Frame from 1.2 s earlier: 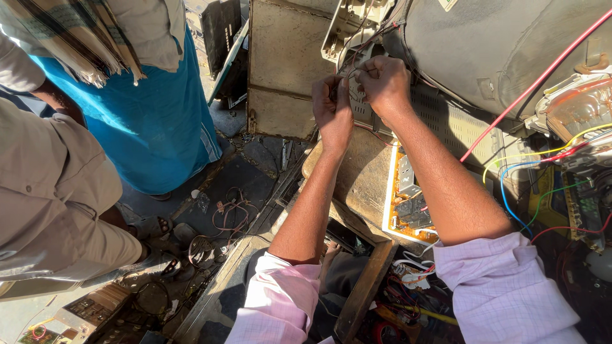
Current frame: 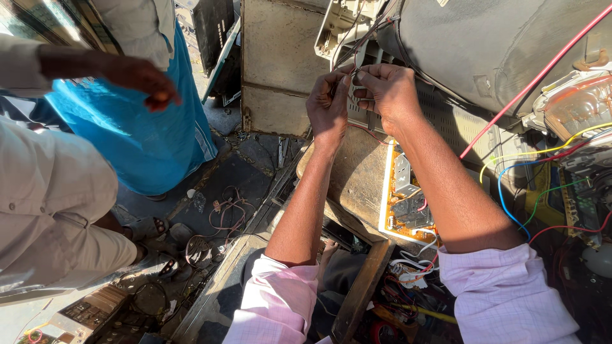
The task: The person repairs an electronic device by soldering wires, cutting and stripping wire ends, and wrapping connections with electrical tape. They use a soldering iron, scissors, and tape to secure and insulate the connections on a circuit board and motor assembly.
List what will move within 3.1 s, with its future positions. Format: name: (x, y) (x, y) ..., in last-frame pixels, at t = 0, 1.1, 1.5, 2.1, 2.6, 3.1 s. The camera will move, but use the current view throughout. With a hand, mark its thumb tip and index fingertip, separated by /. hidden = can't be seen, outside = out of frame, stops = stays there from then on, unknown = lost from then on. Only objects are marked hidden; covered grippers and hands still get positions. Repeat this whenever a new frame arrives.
left hand: (347, 78)/(348, 74) (359, 71)/(359, 58) stops
right hand: (361, 73)/(357, 75) (367, 71)/(367, 80) (369, 70)/(366, 79) (367, 77)/(368, 66) (366, 76)/(369, 74) (373, 74)/(372, 81)

